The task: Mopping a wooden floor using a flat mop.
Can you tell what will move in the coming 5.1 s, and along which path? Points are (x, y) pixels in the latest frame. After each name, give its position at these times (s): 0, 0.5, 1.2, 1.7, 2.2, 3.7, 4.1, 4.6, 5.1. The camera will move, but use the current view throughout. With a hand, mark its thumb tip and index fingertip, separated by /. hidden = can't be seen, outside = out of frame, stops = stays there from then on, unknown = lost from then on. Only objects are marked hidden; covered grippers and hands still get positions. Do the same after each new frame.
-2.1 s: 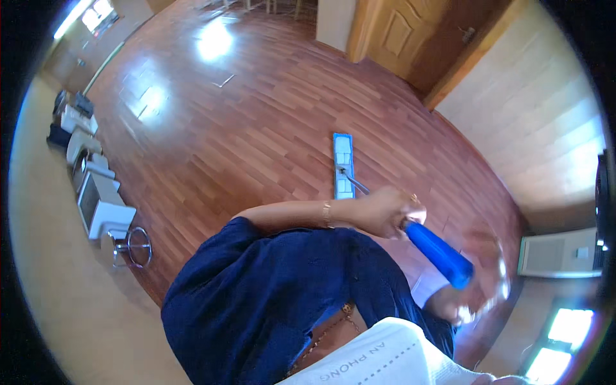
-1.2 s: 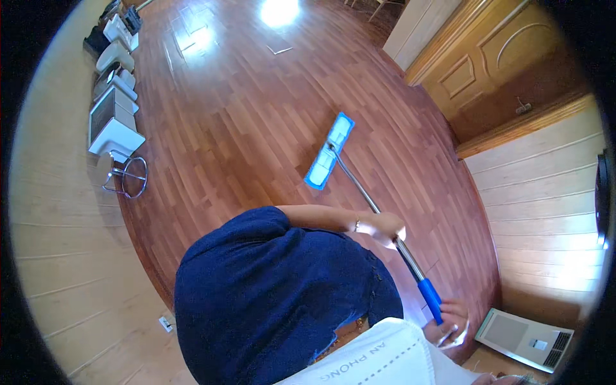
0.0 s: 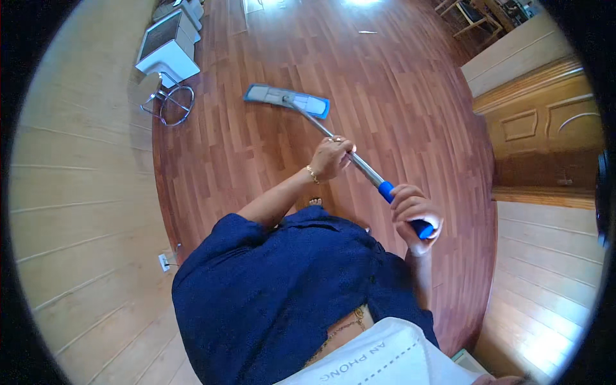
blue flat mop with metal handle: (288, 100) (302, 140) (408, 270) (370, 332) (377, 300) (187, 225) (168, 243) (169, 217) (229, 170)
left hand: (348, 157)/(349, 152) (351, 202)/(346, 197) (348, 304)/(350, 299) (309, 332)/(310, 336) (313, 339)/(315, 337) (290, 238)/(282, 237) (255, 229)/(249, 232) (241, 202)/(233, 205) (304, 207)/(295, 206)
right hand: (394, 224)/(401, 221) (399, 354)/(410, 334) outside outside outside (365, 384)/(363, 371) (314, 344)/(308, 335) (260, 308)/(259, 303) (309, 349)/(318, 341)

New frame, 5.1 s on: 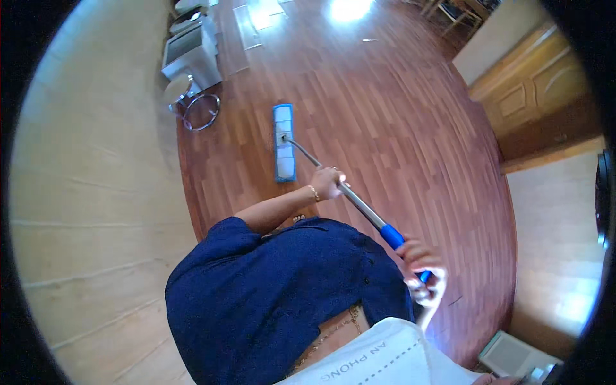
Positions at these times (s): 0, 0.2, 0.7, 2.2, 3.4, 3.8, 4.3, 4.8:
blue flat mop with metal handle: (284, 141) (331, 144) (393, 173) (225, 198) (247, 150) (252, 130) (302, 89) (357, 95)
left hand: (344, 188)/(336, 188) (377, 216)/(375, 213) (403, 249)/(404, 246) (277, 192)/(270, 196) (235, 256)/(217, 240) (198, 236)/(193, 236) (268, 163)/(263, 158) (287, 154)/(285, 147)
right hand: (402, 284)/(412, 268) (428, 339)/(436, 325) (403, 364)/(409, 360) (326, 253)/(321, 239) (230, 216)/(229, 208) (237, 178)/(237, 178) (280, 136)/(282, 133) (312, 130)/(318, 129)

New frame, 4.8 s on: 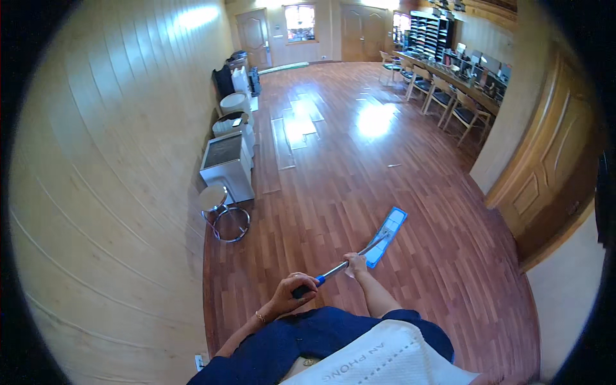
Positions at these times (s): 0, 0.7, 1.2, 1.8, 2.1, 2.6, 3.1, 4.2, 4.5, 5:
blue flat mop with metal handle: (385, 235) (411, 327) (387, 320) (294, 272) (280, 279) (361, 339) outside outside (425, 339) (376, 287)
left hand: (315, 295)/(315, 289) (326, 331)/(330, 330) (291, 345)/(295, 345) (256, 349)/(253, 341) (272, 360)/(269, 355) outside outside outside outside outside
right hand: (340, 264)/(345, 263) (373, 313)/(377, 318) (345, 313)/(353, 317) (283, 295)/(284, 292) (272, 300)/(278, 299) (313, 331)/(320, 329) (375, 377)/(377, 376) (404, 370)/(408, 377) (370, 333)/(379, 336) (331, 304)/(337, 303)

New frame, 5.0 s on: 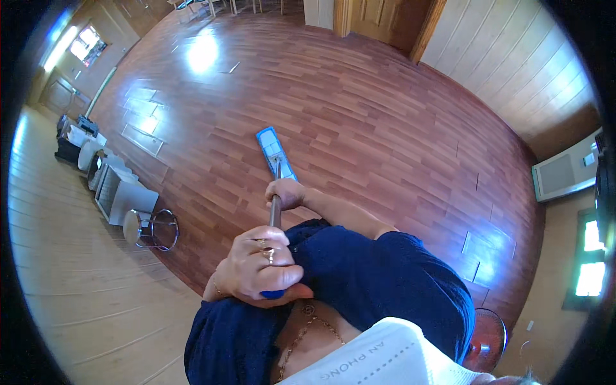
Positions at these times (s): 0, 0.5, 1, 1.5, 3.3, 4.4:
blue flat mop with metal handle: (277, 160) (364, 146) (444, 187) (442, 150) (220, 247) (218, 211)
left hand: (313, 293)/(301, 280) (306, 258)/(305, 236) (393, 204)/(399, 199) (404, 177)/(404, 172) (304, 211)/(294, 206) (279, 188)/(275, 190)
right hand: (271, 208)/(275, 203) (324, 183)/(330, 183) (407, 197)/(412, 200) (406, 171)/(413, 174) (331, 175)/(293, 180) (343, 150)/(344, 148)

